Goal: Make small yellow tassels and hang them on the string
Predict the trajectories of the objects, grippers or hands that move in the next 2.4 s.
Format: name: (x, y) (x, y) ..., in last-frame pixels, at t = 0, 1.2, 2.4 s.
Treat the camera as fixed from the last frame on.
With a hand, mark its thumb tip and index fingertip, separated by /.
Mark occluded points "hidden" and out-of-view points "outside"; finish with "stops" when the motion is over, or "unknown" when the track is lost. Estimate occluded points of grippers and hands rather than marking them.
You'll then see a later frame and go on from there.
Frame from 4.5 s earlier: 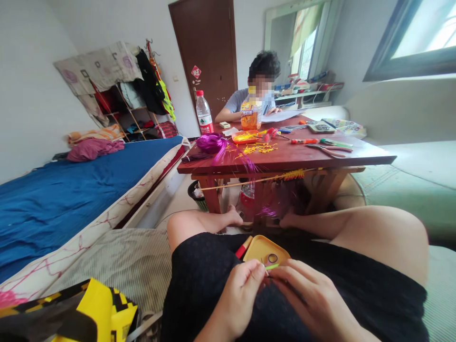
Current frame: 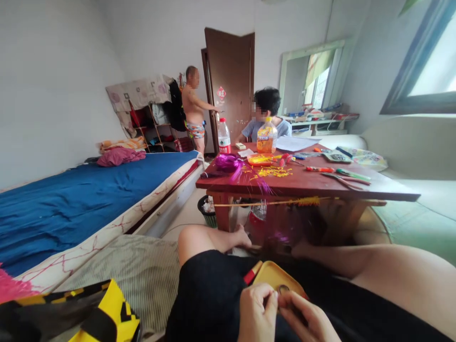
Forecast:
left hand: (277, 291)/(279, 313) (289, 301)/(282, 319) (287, 297)/(284, 315)
right hand: (276, 307)/(278, 317) (286, 306)/(287, 316) (299, 293)/(289, 287)

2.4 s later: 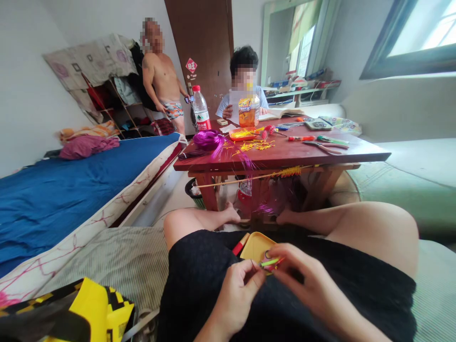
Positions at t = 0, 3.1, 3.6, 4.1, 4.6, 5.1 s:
green-handled needle tool: (270, 262) hidden hidden (272, 283) (290, 270) (266, 267)
left hand: (266, 268)/(264, 283) (233, 202)/(235, 199) (245, 234)/(248, 234) (262, 269)/(262, 278) (262, 272)/(265, 282) (251, 260)/(255, 269)

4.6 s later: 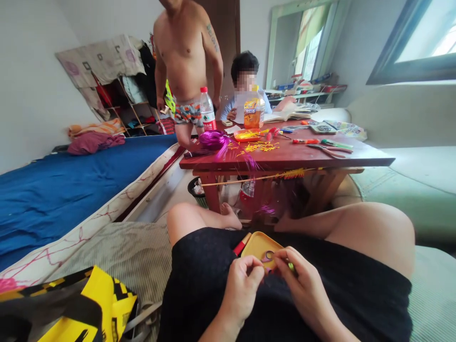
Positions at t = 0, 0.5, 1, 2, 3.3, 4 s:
green-handled needle tool: (291, 267) (266, 263) (265, 263) (265, 263) (330, 228) (317, 235)
left hand: (263, 268)/(266, 277) (253, 256)/(256, 265) (250, 255)/(254, 264) (249, 259)/(255, 264) (238, 232)/(236, 230) (250, 245)/(246, 241)
right hand: (276, 257)/(275, 267) (279, 272)/(267, 266) (275, 272)/(264, 266) (274, 271)/(263, 268) (324, 217)/(315, 221) (310, 224)/(301, 227)

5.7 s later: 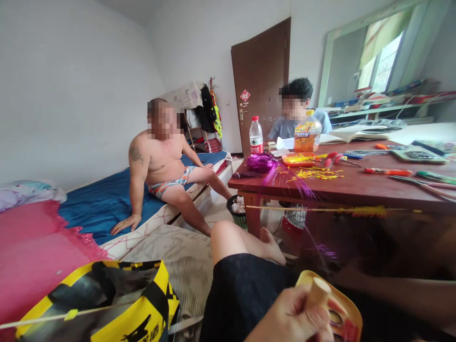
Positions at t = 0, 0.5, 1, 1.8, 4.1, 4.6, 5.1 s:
green-handled needle tool: hidden hidden (377, 326) hidden hidden hidden outside
wooden spool of red thread: (317, 296) outside outside outside hidden outside outside

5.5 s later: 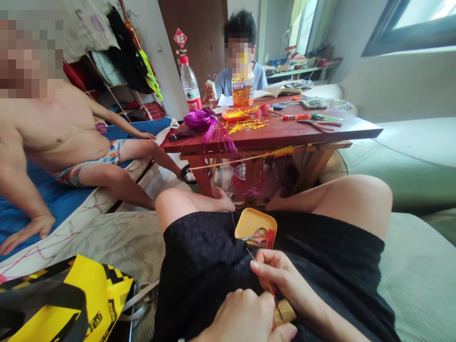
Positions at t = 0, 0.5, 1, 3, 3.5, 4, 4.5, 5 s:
green-handled needle tool: (254, 258) (309, 218) (391, 159) hidden (254, 224) stops
small pink-handled scissors: (257, 237) (257, 237) (257, 237) (257, 237) (257, 237) (261, 235) (265, 233) (254, 247)
wooden spool of red thread: (282, 313) (214, 236) (229, 214) hidden hidden hidden hidden (225, 220)
left hand: (289, 332)/(268, 314) (227, 243)/(213, 208) (233, 210)/(231, 208) unknown
right hand: (249, 261)/(264, 276) (322, 190)/(325, 204) (372, 150)/(386, 169) unknown

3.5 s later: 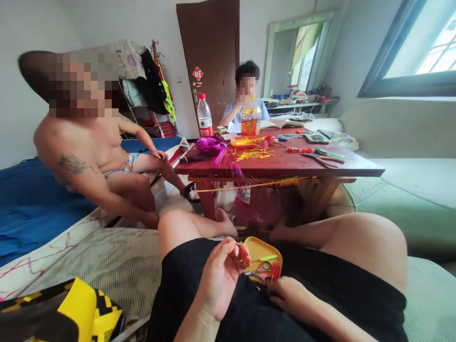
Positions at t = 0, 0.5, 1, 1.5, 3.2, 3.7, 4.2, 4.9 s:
small pink-handled scissors: (261, 271) (268, 271) (274, 271) (266, 291) (265, 288) (265, 277) (280, 265) (260, 267)
left hand: (236, 242)/(234, 256) (232, 243)/(231, 255) (228, 243)/(228, 253) (242, 255)/(239, 268) (248, 256)/(245, 268) (251, 249)/(256, 250) (227, 228)/(229, 233) (234, 239)/(233, 250)
right hand: (274, 294)/(272, 300) (258, 270)/(260, 265) (294, 273)/(289, 270) (265, 304)/(261, 299) (263, 290)/(255, 296) (257, 268)/(270, 293) (279, 275)/(291, 279) (257, 276)/(258, 271)

